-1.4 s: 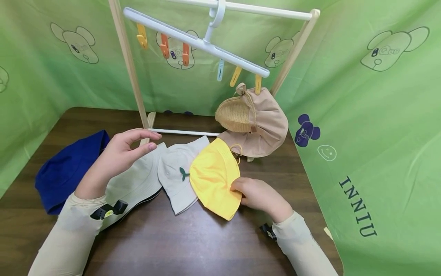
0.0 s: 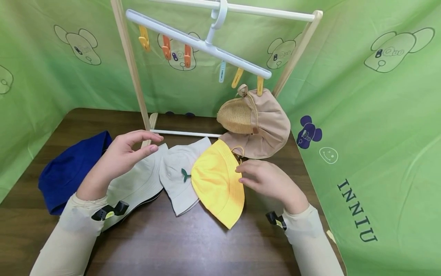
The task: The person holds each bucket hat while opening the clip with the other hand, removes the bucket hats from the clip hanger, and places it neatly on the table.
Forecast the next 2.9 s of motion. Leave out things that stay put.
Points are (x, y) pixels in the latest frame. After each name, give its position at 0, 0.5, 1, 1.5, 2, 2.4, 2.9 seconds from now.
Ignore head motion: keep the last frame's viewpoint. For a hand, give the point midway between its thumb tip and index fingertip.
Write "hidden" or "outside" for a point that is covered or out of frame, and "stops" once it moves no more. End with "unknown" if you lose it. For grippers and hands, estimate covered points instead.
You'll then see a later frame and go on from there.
left hand: (171, 144) (171, 146) (182, 153) (192, 151) (220, 146) (239, 134) unknown
right hand: (250, 176) (261, 161) (276, 151) (292, 143) (301, 138) (300, 136) unknown

